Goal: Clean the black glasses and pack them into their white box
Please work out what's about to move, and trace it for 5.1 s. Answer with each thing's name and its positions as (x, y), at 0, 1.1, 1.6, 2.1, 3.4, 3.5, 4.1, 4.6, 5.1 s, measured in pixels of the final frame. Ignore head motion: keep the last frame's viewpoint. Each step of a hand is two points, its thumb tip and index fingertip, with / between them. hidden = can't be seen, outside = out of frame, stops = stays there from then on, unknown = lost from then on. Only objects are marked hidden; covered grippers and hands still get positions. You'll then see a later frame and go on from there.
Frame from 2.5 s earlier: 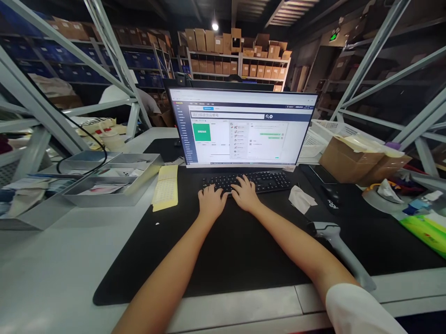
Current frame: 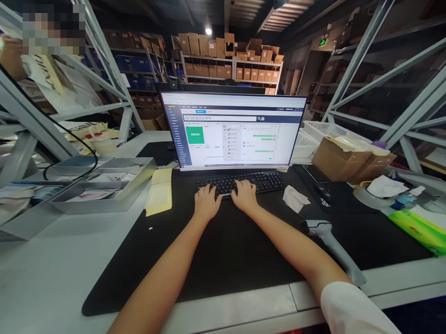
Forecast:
right hand: (233, 190)/(235, 181) (237, 187)/(242, 181) (238, 188)/(241, 181) (229, 195)/(227, 191) (288, 182)/(286, 186) (310, 184)/(309, 183) (318, 191)/(318, 183) stops

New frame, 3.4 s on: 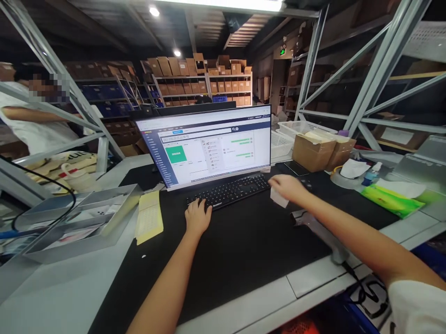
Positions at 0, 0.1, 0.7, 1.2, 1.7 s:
right hand: (270, 182)/(270, 185) (290, 179)/(290, 179) (301, 183)/(300, 177) stops

